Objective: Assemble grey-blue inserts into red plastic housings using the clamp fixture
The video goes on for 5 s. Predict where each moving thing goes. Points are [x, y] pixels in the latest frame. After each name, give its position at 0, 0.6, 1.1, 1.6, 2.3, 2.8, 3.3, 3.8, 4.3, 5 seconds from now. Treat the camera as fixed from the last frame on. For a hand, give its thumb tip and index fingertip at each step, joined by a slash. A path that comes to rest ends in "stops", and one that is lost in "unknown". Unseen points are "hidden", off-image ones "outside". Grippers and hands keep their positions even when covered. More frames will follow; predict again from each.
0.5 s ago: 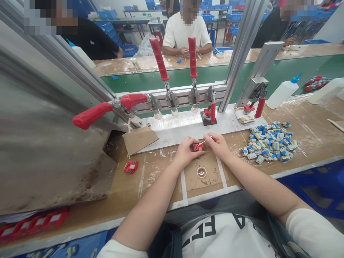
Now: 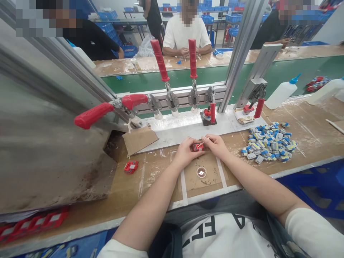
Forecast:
red plastic housing: [198, 146] [197, 144] [194, 140] [199, 149] [198, 145] [199, 146] [240, 150] [252, 120] [246, 106] [245, 107]
thin applicator stick: [201, 144] [203, 168] [202, 170] [202, 170] [202, 170] [202, 170] hidden hidden hidden hidden
grey-blue insert: hidden hidden [245, 152] [220, 143] [209, 142] [206, 142] hidden hidden hidden hidden
red-handled toggle clamp lever: [259, 108] [259, 108] [259, 108] [259, 108] [259, 108] [259, 108] [259, 108] [259, 108] [292, 78] [269, 100]
left hand: [204, 152]/[201, 145] [201, 148]/[199, 141] [201, 145]/[196, 136] [199, 153]/[200, 140] [201, 154]/[199, 138] [202, 152]/[197, 142] [238, 154]/[245, 145] [258, 127]/[252, 120] [250, 111]/[245, 107] [252, 111]/[247, 106]
right hand: [202, 137]/[209, 146] [200, 159]/[210, 163] [239, 156]/[242, 149] [221, 152]/[218, 139] [207, 150]/[207, 139] [204, 145]/[204, 141] [233, 149]/[231, 149] [269, 113]/[265, 126] [305, 85]/[301, 74] [273, 112]/[266, 108]

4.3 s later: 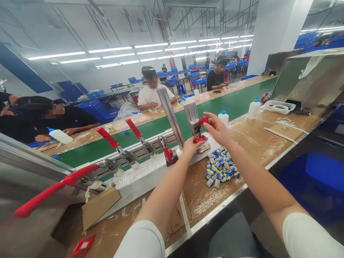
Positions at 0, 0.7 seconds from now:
red-handled toggle clamp lever: [203, 120] [204, 134]
right hand: [204, 126]/[204, 118] [206, 143]/[202, 141]

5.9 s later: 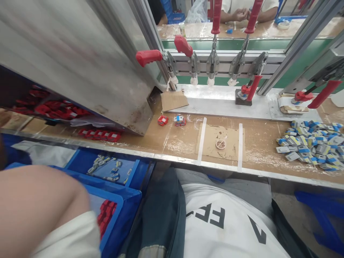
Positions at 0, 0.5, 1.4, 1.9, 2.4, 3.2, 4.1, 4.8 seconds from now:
red plastic housing: [163, 120] [164, 122] [218, 124] [221, 125] [221, 125] [219, 125] [219, 125] [219, 123]
thin applicator stick: [223, 142] [223, 142] [215, 147] [225, 142] [227, 121] [228, 121] hidden [229, 125]

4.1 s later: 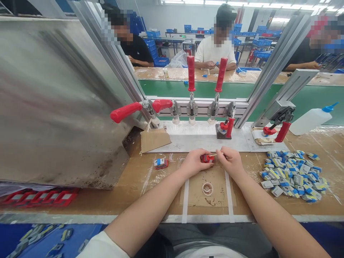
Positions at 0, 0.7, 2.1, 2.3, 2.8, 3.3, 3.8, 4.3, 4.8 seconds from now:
red plastic housing: [207, 158] [207, 156] [208, 148] [204, 154] [201, 158] [201, 154] [221, 146] [214, 130] [214, 129]
thin applicator stick: hidden [217, 162] [209, 186] stops
grey-blue insert: hidden hidden hidden [255, 165] [206, 155] [208, 150] hidden hidden hidden
red housing with insert: [223, 127] [223, 127] [223, 127] [223, 127] [223, 127] [223, 127] [223, 127] [223, 127] [229, 139]
left hand: [213, 165]/[212, 157] [212, 163]/[211, 155] [209, 148]/[212, 140] [206, 143]/[215, 144] [208, 150]/[208, 160] [202, 140]/[210, 149] [217, 150]/[219, 141] [215, 133]/[213, 127] [215, 133]/[212, 127]

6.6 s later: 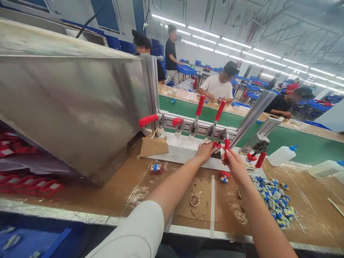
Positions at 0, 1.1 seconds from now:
left hand: [217, 148]/[216, 143] [195, 168]/[198, 158]
right hand: [225, 150]/[222, 151] [221, 177]/[223, 168]

